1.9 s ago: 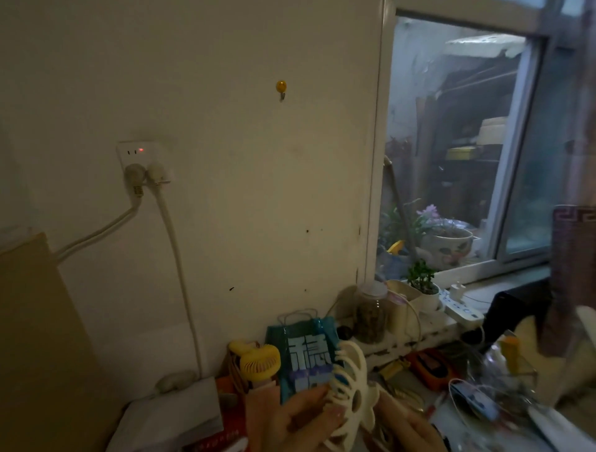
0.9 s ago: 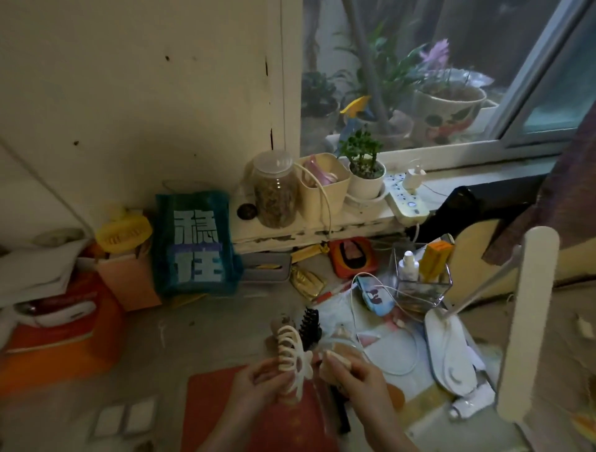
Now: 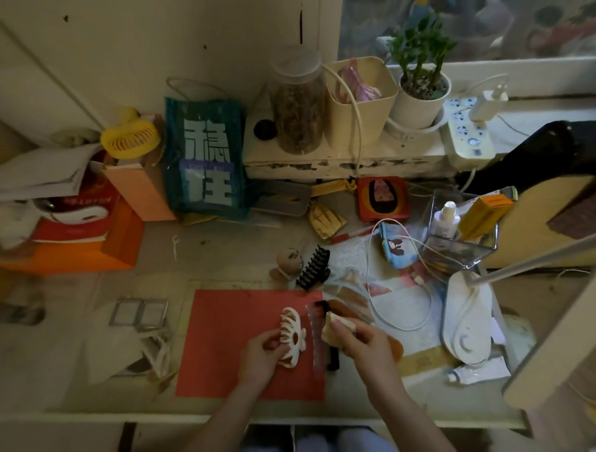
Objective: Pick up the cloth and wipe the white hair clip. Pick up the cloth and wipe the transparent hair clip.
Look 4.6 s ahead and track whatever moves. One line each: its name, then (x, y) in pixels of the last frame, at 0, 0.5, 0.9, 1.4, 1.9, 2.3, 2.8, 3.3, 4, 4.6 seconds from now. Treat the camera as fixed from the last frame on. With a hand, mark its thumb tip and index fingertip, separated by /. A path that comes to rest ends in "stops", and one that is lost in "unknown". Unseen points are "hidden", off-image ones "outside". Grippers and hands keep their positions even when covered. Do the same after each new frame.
small beige cloth: (336, 329) (301, 340) (233, 348) (162, 382) (158, 370) (124, 320) (31, 287) outside outside outside
transparent triangular hair clip: (156, 352) (156, 352) (156, 352) (148, 361) (154, 345) (100, 287) (25, 265) outside outside outside
left hand: (288, 347)/(283, 331) (247, 331)/(236, 311) (151, 330)/(136, 308) (148, 346)/(159, 323) (152, 326)/(153, 326) (90, 269)/(97, 273) (8, 261)/(15, 256) outside outside outside
right hand: (331, 320)/(326, 320) (291, 331)/(284, 340) (218, 338)/(222, 346) (159, 368)/(156, 378) (155, 355)/(152, 366) (119, 308)/(115, 313) (10, 277)/(27, 271) outside outside outside

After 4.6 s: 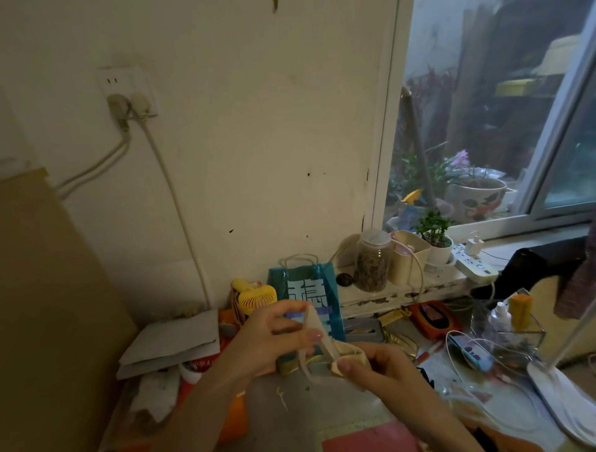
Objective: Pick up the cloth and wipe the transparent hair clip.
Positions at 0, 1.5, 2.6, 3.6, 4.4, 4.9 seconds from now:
small beige cloth: (349, 359) (370, 323) (372, 310) (370, 294) (367, 320) (370, 324)
transparent triangular hair clip: (318, 345) (345, 314) (335, 319) (325, 311) (335, 333) (337, 335)
left hand: (318, 336)/(319, 307) (324, 332)/(311, 331) (349, 349)/(337, 317) (341, 334)/(330, 303) (329, 312)/(327, 298) (316, 311)/(318, 304)
right hand: (337, 360)/(325, 360) (363, 312)/(337, 319) (342, 313)/(348, 301) (364, 298)/(350, 317) (354, 325)/(339, 318) (359, 329)/(341, 327)

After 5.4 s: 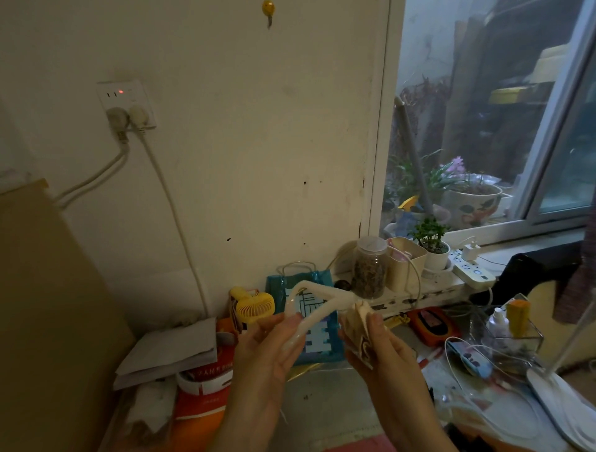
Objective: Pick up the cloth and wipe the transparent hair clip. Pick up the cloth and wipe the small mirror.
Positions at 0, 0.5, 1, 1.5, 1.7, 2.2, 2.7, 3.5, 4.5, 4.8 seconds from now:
small beige cloth: (358, 332) (346, 327) (365, 338) (399, 368) (432, 400) (509, 419) (518, 401) (502, 393) (420, 442) outside
transparent triangular hair clip: (319, 303) (325, 318) (326, 348) (344, 369) (372, 400) (411, 427) (399, 439) outside stops
left hand: (302, 325)/(296, 316) (329, 341)/(308, 299) (326, 378)/(317, 327) (338, 395)/(333, 355) (367, 431)/(362, 384) outside/(406, 415) (414, 448)/(383, 428) outside/(400, 442) outside outside
right hand: (370, 314)/(342, 316) (337, 323)/(322, 315) (355, 320)/(338, 327) (379, 356)/(370, 367) (417, 389)/(403, 390) (499, 414)/(488, 421) (508, 396)/(501, 393) (493, 390)/(487, 387) (409, 442)/(404, 437) outside

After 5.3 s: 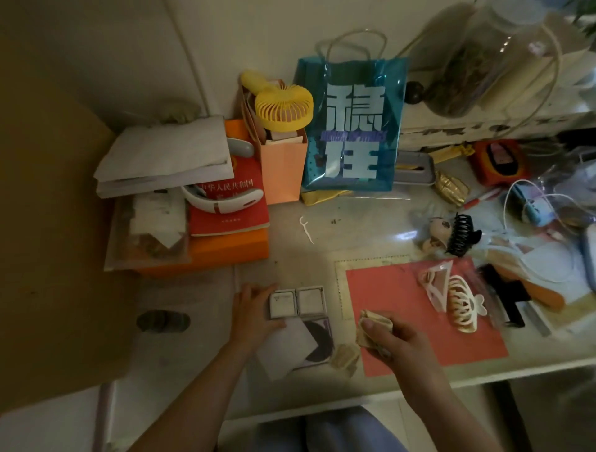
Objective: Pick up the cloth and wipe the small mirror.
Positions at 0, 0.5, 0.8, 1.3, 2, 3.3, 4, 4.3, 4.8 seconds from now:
small beige cloth: (374, 332) (368, 327) (371, 329) (412, 266) (500, 230) (575, 210) outside (571, 199) (537, 258)
small folding compact mirror: (297, 302) (294, 298) (294, 295) (332, 264) (410, 223) (576, 239) (518, 212) (536, 231) (444, 207)
left hand: (287, 321)/(275, 281) (289, 316)/(278, 291) (289, 314)/(276, 286) (306, 290)/(299, 248) (386, 271)/(355, 164) unknown
right hand: (362, 323)/(359, 324) (358, 320)/(353, 318) (361, 322)/(357, 320) (414, 250)/(400, 243) (482, 218)/(456, 204) outside/(559, 141) outside/(577, 196) outside/(557, 146) outside/(518, 222)

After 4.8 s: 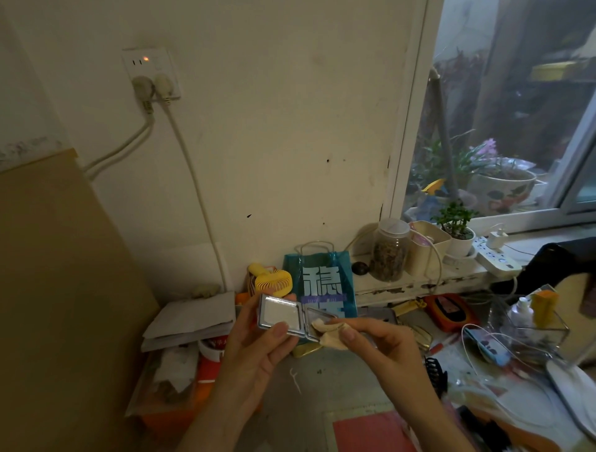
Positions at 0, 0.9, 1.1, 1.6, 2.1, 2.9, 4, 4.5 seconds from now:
small beige cloth: (331, 334) (325, 341) (335, 318) (318, 340) (314, 316) (293, 320) (284, 343) (289, 363)
small folding compact mirror: (304, 320) (309, 329) (312, 331) (306, 333) (316, 344) (312, 348) (300, 357) (287, 372)
left hand: (292, 329)/(275, 292) (295, 345)/(281, 297) (297, 349)/(283, 301) (295, 346)/(278, 304) (308, 365)/(295, 308) (299, 354)/(294, 310) (292, 360)/(289, 318) (279, 377)/(268, 336)
right hand: (344, 331)/(329, 322) (339, 340)/(326, 330) (345, 319)/(339, 307) (329, 340)/(318, 325) (326, 318)/(318, 304) (306, 318)/(297, 303) (295, 341)/(284, 329) (303, 359)/(291, 349)

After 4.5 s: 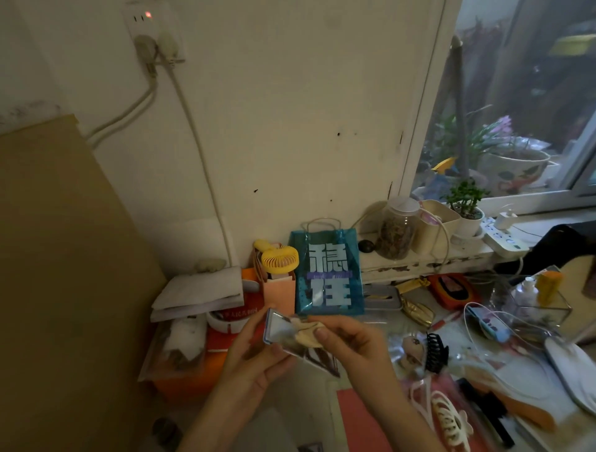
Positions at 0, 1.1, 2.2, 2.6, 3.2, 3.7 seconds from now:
small beige cloth: (308, 333) (300, 440) (303, 447) stops
small folding compact mirror: (301, 343) (243, 412) (287, 357) (309, 338) (325, 346) (339, 341)
left hand: (294, 347)/(280, 309) (228, 422)/(221, 389) (263, 369)/(268, 335) (285, 358)/(286, 320) (313, 353)/(314, 320) (344, 355)/(343, 315)
right hand: (318, 331)/(307, 320) (299, 444)/(300, 439) (307, 386)/(309, 343) (337, 355)/(324, 315) (339, 375)/(335, 324) (338, 358)/(332, 319)

